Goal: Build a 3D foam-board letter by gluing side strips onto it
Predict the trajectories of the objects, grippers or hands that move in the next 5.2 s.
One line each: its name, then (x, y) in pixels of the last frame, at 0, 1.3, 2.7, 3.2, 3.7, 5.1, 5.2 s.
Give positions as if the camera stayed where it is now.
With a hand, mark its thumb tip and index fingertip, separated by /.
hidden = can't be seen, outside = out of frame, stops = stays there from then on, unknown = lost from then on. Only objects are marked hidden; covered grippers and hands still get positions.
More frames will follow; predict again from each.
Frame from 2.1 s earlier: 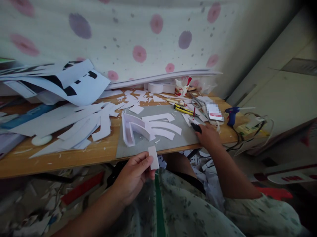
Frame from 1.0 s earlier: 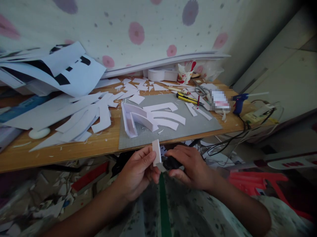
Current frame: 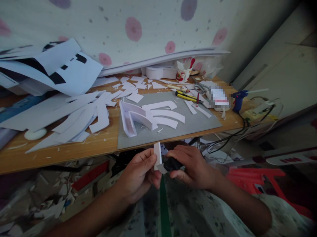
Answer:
small white rectangular foam-board strip: (158, 155) (160, 164) (160, 160) (122, 125) (127, 126) (131, 126) (131, 126)
black-handled utility knife: (174, 165) (175, 155) (175, 153) (169, 155) (169, 158) (168, 162) (168, 162)
left hand: (159, 155)/(159, 162) (161, 161)/(160, 172) (161, 161)/(158, 168) (119, 124)/(119, 120) (124, 123)/(124, 121) (128, 127)/(128, 130) (128, 127)/(128, 130)
right hand: (171, 179)/(166, 161) (171, 168)/(168, 153) (162, 160)/(165, 158) (157, 159)/(155, 156) (158, 162)/(156, 161) (156, 168)/(154, 164) (156, 168)/(155, 164)

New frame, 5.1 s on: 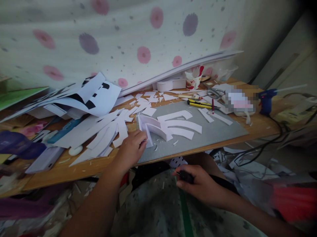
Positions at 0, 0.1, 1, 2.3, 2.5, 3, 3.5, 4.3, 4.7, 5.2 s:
small white rectangular foam-board strip: (148, 140) (148, 139) (187, 177) (191, 189) (192, 192) (192, 197) (190, 193) (189, 191) (189, 191) (193, 201)
black-handled utility knife: (188, 177) (188, 177) (204, 164) (201, 180) (200, 180) (196, 174) (198, 183) (199, 181) (198, 183) (196, 176)
left hand: (145, 140)/(146, 144) (145, 140)/(145, 144) (188, 176)/(185, 180) (194, 188)/(193, 196) (194, 190)/(194, 201) (196, 195)/(195, 206) (194, 190)/(192, 197) (193, 188)/(192, 194) (193, 188)/(191, 193) (195, 196)/(196, 203)
right hand: (177, 184)/(174, 179) (177, 184)/(174, 179) (189, 166)/(190, 164) (193, 172)/(197, 178) (193, 172)/(196, 178) (191, 176)/(193, 178) (190, 183)/(191, 183) (189, 181)/(192, 183) (189, 181)/(192, 183) (187, 178)/(190, 179)

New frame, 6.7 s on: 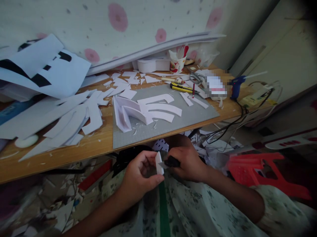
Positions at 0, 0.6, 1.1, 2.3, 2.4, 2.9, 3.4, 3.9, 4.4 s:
small white rectangular foam-board strip: (159, 164) (161, 166) (161, 167) (161, 166) (161, 166) (159, 167) (160, 169) (163, 176) (156, 160)
black-handled utility knife: (173, 162) (174, 161) (172, 160) (175, 166) (174, 169) (173, 164) (173, 165) (172, 155) (174, 156)
left hand: (165, 176)/(160, 158) (168, 180)/(160, 161) (166, 181)/(160, 160) (164, 181)/(160, 161) (164, 180)/(159, 161) (163, 178)/(158, 160) (164, 184)/(159, 163) (166, 189)/(160, 167) (158, 170)/(151, 153)
right hand: (172, 164)/(170, 163) (171, 162)/(170, 162) (169, 161)/(169, 161) (171, 167)/(170, 166) (171, 169)/(170, 167) (170, 166)/(169, 164) (169, 166)/(169, 164) (168, 158)/(171, 159) (163, 160)/(166, 163)

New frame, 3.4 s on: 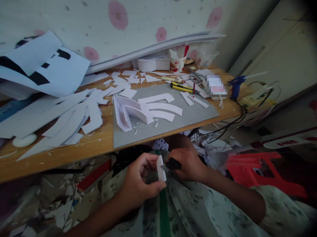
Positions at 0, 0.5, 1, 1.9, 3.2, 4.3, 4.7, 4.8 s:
small white rectangular foam-board strip: (161, 169) (164, 175) (157, 160) (160, 170) (159, 167) (158, 170) stops
black-handled utility knife: (174, 165) (172, 155) (175, 155) (171, 157) (174, 157) (170, 158) stops
left hand: (165, 183)/(160, 163) (167, 188)/(161, 166) (159, 169)/(152, 152) (163, 182)/(158, 164) (156, 180)/(161, 156) (165, 186)/(156, 159) (166, 188)/(157, 160) (167, 188)/(157, 162)
right hand: (169, 165)/(170, 164) (169, 157)/(171, 158) (164, 159)/(167, 162) (168, 160)/(167, 160) (162, 163)/(161, 161) (170, 160)/(165, 158) (169, 160)/(165, 158) (168, 158)/(165, 157)

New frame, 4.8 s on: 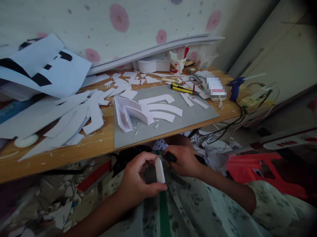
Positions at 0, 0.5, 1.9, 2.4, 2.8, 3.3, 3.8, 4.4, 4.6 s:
small white rectangular foam-board strip: (160, 170) (157, 166) (157, 165) (156, 166) (156, 167) (157, 169) (158, 171) (152, 158) (153, 158)
black-handled utility knife: (171, 157) (170, 162) (171, 166) (170, 164) (170, 163) (170, 160) (170, 156) (172, 156) (170, 159)
left hand: (168, 188)/(158, 162) (164, 180)/(156, 159) (162, 177)/(154, 159) (162, 177)/(155, 160) (162, 179)/(155, 161) (163, 181)/(155, 162) (164, 184)/(156, 164) (154, 164)/(147, 150) (154, 164)/(149, 149)
right hand: (169, 159)/(166, 157) (170, 164)/(165, 162) (171, 167)/(166, 165) (171, 166)/(165, 163) (170, 166)/(166, 163) (169, 162)/(166, 161) (166, 158)/(166, 158) (161, 162)/(163, 164) (158, 167)/(162, 165)

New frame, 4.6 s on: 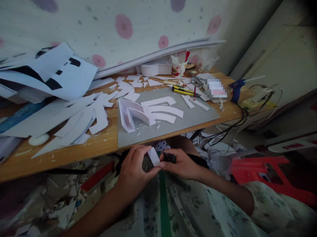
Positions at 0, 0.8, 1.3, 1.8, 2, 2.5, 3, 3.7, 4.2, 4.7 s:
small white rectangular foam-board strip: (154, 157) (124, 131) (122, 123) (125, 123) (125, 123) (125, 119) (131, 125) stops
black-handled utility knife: (170, 158) (195, 109) (196, 111) stops
left hand: (156, 163)/(151, 148) (115, 128)/(118, 125) (118, 120)/(121, 118) (121, 119)/(123, 120) (121, 121)/(123, 124) (121, 120)/(122, 121) (129, 125)/(129, 128) (125, 121)/(129, 125) (126, 123)/(128, 127) (126, 123)/(128, 127)
right hand: (159, 165)/(163, 164) (195, 110)/(194, 103) (186, 110)/(188, 104) (152, 141)/(147, 138) (151, 141)/(147, 136) (152, 143)/(147, 137) (133, 126)/(133, 124) (134, 124)/(130, 124) (134, 124)/(132, 127) (136, 123)/(132, 127)

